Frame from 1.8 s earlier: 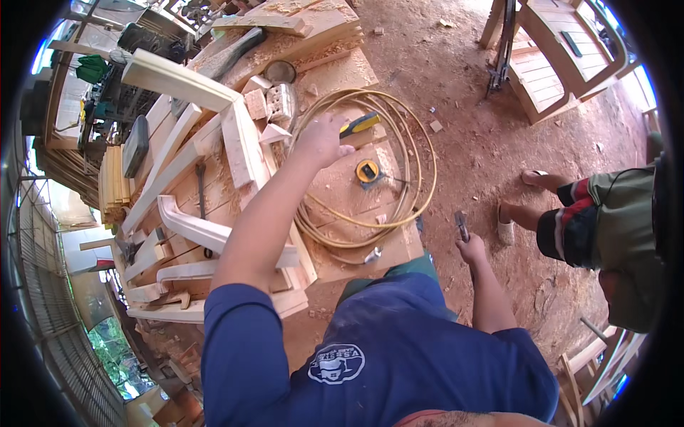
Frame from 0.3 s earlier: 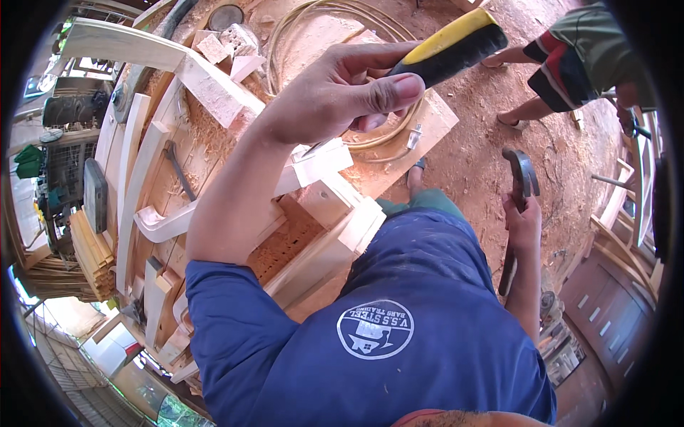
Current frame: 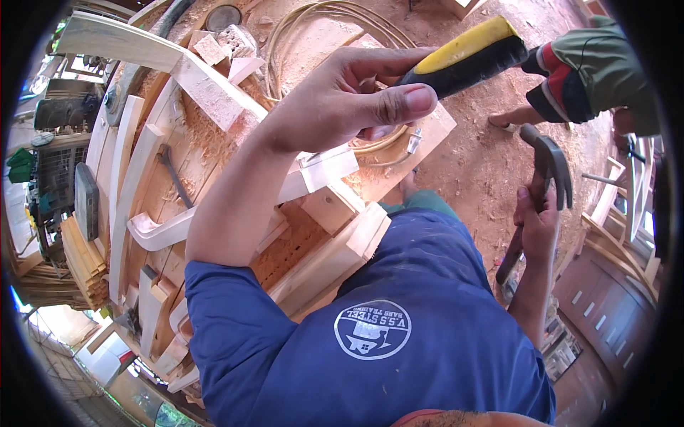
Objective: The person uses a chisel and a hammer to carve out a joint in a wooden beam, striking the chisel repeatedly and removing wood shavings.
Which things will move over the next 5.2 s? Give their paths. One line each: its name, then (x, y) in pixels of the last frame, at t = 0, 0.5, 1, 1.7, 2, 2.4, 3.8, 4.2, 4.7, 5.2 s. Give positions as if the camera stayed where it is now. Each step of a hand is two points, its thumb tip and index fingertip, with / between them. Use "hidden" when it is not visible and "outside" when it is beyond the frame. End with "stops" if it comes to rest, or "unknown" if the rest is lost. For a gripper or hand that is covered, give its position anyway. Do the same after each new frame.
chisel with yellow and black handle: (438, 70) (458, 122) (458, 122) (450, 119) (448, 122) (436, 116) (429, 81) (434, 100) (432, 113) (406, 96)
claw hammer with wooden handle: (541, 187) (605, 184) (566, 152) (596, 138) (588, 179) (596, 149) (541, 175) (593, 197) (589, 182) (604, 165)
left hand: (432, 94)/(447, 79) (441, 161)/(469, 105) (434, 161)/(460, 108) (430, 152)/(457, 104) (426, 156)/(455, 106) (416, 149)/(442, 100) (413, 100)/(430, 92) (417, 126)/(440, 92) (420, 142)/(442, 104) (397, 124)/(415, 103)
right hand: (521, 190)/(524, 187) (583, 166)/(583, 161) (538, 146)/(551, 139) (564, 134)/(563, 129) (617, 133)/(615, 128) (562, 135)/(561, 140) (514, 179)/(521, 171) (618, 169)/(621, 158) (597, 145)/(603, 143) (579, 142)/(585, 142)

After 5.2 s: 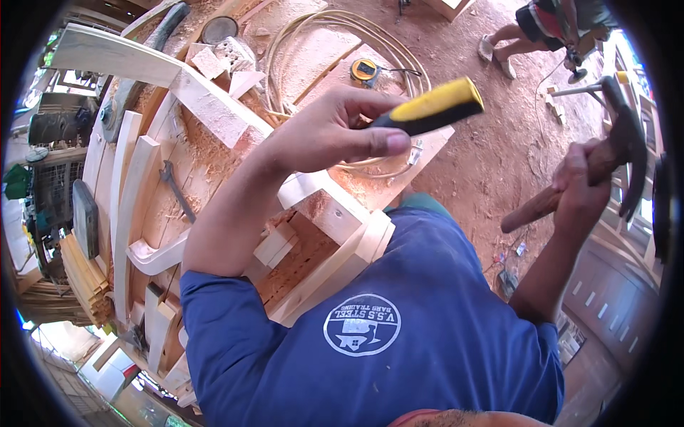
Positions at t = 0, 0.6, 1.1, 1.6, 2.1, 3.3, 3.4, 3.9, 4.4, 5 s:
chisel with yellow and black handle: (411, 114) (252, 69) (234, 174) (251, 199) (270, 197) (133, 171) (128, 189) (211, 165) (142, 165) (203, 223)
claw hammer with wooden handle: (596, 165) (541, 178) (508, 148) (503, 129) (493, 143) (497, 148) (500, 148) (513, 155) (491, 147) (470, 146)
wooden beam with hooked curved end: (291, 192) (291, 192) (218, 225) (198, 250) (199, 260) (214, 286) (214, 286) (214, 286) (214, 286) (232, 204)
left hand: (406, 143)/(419, 119) (342, 135)/(320, 99) (252, 230)/(239, 183) (274, 204)/(233, 199) (283, 228)/(256, 195) (160, 200)/(140, 139) (98, 227)/(122, 107) (129, 160)/(162, 49) (213, 168)/(164, 105) (224, 244)/(199, 221)
right hand: (573, 146)/(578, 145) (518, 180)/(521, 175) (487, 157)/(489, 153) (481, 142)/(482, 135) (470, 154)/(475, 148) (474, 159)/(477, 155) (477, 159)/(479, 154) (485, 164)/(488, 156) (466, 158)/(470, 153) (447, 158)/(454, 154)

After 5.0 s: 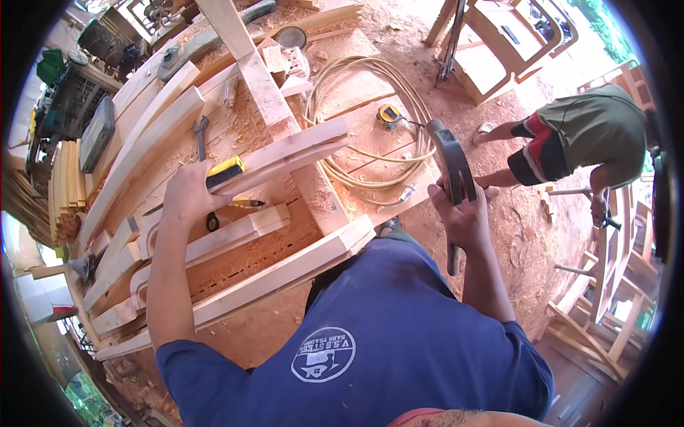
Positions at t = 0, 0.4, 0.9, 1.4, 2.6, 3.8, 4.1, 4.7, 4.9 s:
chisel with yellow and black handle: (217, 175) (206, 163) (210, 178) (220, 181) (269, 117) (240, 169) (256, 185) (268, 172) (258, 167)
claw hammer with wooden handle: (454, 184) (478, 195) (467, 183) (448, 168) (446, 98) (412, 43) (405, 48) (356, 30) (349, 26)
wooden beam with hooked curved end: (246, 174) (234, 150) (224, 185) (225, 191) (256, 150) stops
left hand: (225, 200)/(214, 172) (217, 186)/(206, 158) (215, 203)/(207, 176) (223, 203)/(211, 185) (211, 124)/(239, 85) (259, 138)/(260, 159) (268, 153)/(272, 172) (280, 139)/(283, 160) (271, 134)/(277, 154)
right hand: (434, 188)/(441, 188) (458, 199)/(458, 199) (445, 191)/(447, 192) (427, 179)/(431, 177) (437, 113)/(440, 111) (413, 59)/(408, 56) (408, 63)/(404, 60) (363, 48)/(362, 41) (357, 46)/(353, 39)

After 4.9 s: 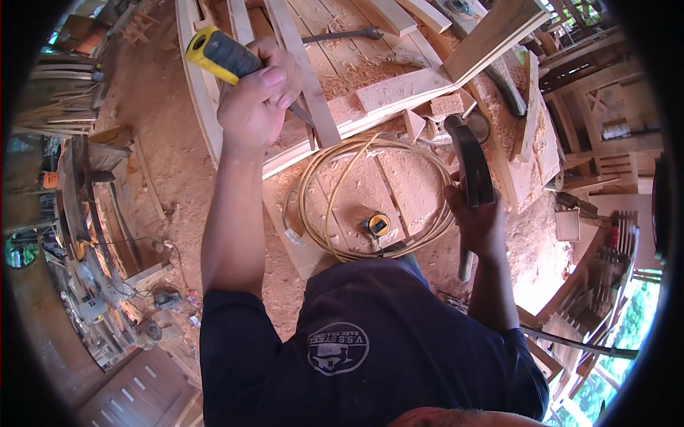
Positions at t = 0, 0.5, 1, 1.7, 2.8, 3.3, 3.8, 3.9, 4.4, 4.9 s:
chisel with yellow and black handle: (240, 64) (288, 33) (293, 29) (276, 37) (207, 88) (226, 96) (230, 87) (232, 88) (278, 70) (297, 63)
claw hammer with wooden handle: (473, 181) (527, 51) (507, 78) outside (474, 115) (488, 132) (503, 107) (499, 105) (508, 36) outside
left hand: (271, 70)/(265, 82) (317, 49)/(315, 47) (329, 50)/(316, 56) (321, 53)/(305, 57) (231, 87)/(232, 99) (261, 104)/(257, 110) (266, 99)/(259, 103) (271, 100)/(264, 101) (316, 87)/(305, 87) (341, 92)/(326, 88)
right hand: (446, 188)/(457, 186) (465, 37)/outside outside outside (455, 129)/(462, 105) (465, 145)/(472, 124) (468, 120)/(480, 82) (467, 118)/(478, 75) (440, 33)/outside outside

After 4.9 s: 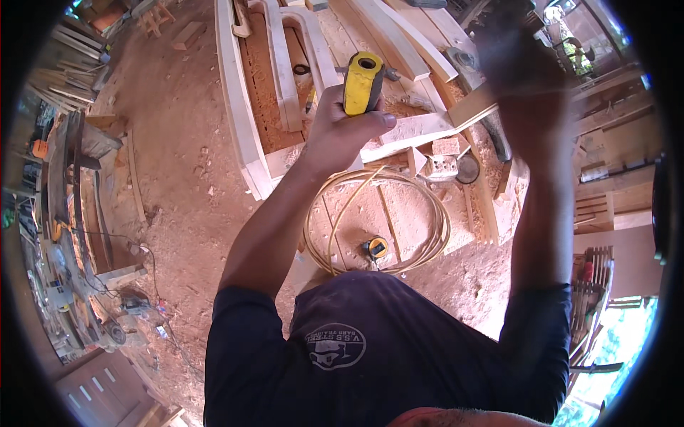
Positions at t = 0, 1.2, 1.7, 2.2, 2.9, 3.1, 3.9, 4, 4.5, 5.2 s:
chisel with yellow and black handle: (361, 90) (293, 71) (308, 83) (318, 81) (351, 84) (353, 84) (359, 81) (362, 81) (361, 84) (316, 125)
claw hammer with wooden handle: (513, 59) (475, 122) (479, 128) (477, 120) (509, 22) (413, 40) (546, 49) (530, 56) (578, 82) (428, 220)
left hand: (392, 121)/(380, 116) (325, 89)/(315, 93) (345, 101)/(328, 101) (354, 104)/(339, 103) (378, 113)/(364, 104) (381, 112)/(365, 103) (388, 111)/(371, 109) (389, 110)/(378, 110) (385, 114)/(369, 108) (348, 145)/(326, 131)
right hand: (473, 61)/(466, 27) (475, 138)/(481, 99) (476, 144)/(483, 106) (479, 138)/(486, 95) (475, 2)/outside (453, 42)/(454, 38) (508, 41)/(507, 4) (494, 55)/(491, 24) (537, 61)/(561, 33) (427, 233)/(432, 218)

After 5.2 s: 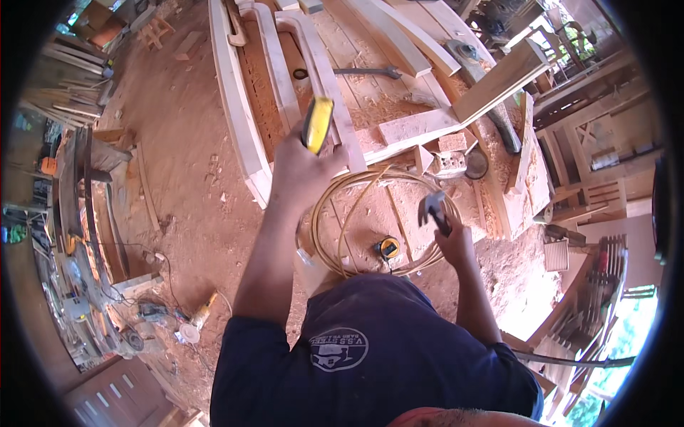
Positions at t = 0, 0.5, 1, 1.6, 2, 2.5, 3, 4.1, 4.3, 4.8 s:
chisel with yellow and black handle: (315, 130) (312, 150) (331, 159) (288, 181) (265, 240) (237, 248) (274, 201) (266, 78) (344, 61) (348, 85)
claw hammer with wooden handle: (438, 217) (411, 208) (428, 225) (428, 225) (428, 225) (428, 225) (428, 225) (428, 225) (419, 215) (417, 217)
wooden beam with hooked curved end: (325, 81) (325, 81) (324, 80) (367, 116) (362, 121) (388, 123) (399, 94) (327, 85) stops
left hand: (349, 148)/(326, 136) (330, 169)/(316, 173) (341, 170)/(337, 154) (317, 189)/(314, 175) (276, 251)/(269, 244) (255, 254)/(235, 239) (301, 204)/(280, 179) (290, 81)/(288, 45) (381, 68)/(367, 53) (375, 53)/(347, 21)
right hand: (437, 231)/(442, 215) (401, 203)/(411, 177) (357, 163)/(373, 144) (425, 194)/(409, 190) (399, 204)/(397, 193) (379, 209)/(374, 196) (363, 177)/(385, 141) (429, 212)/(437, 196) (420, 232)/(428, 213) (417, 233)/(425, 222)

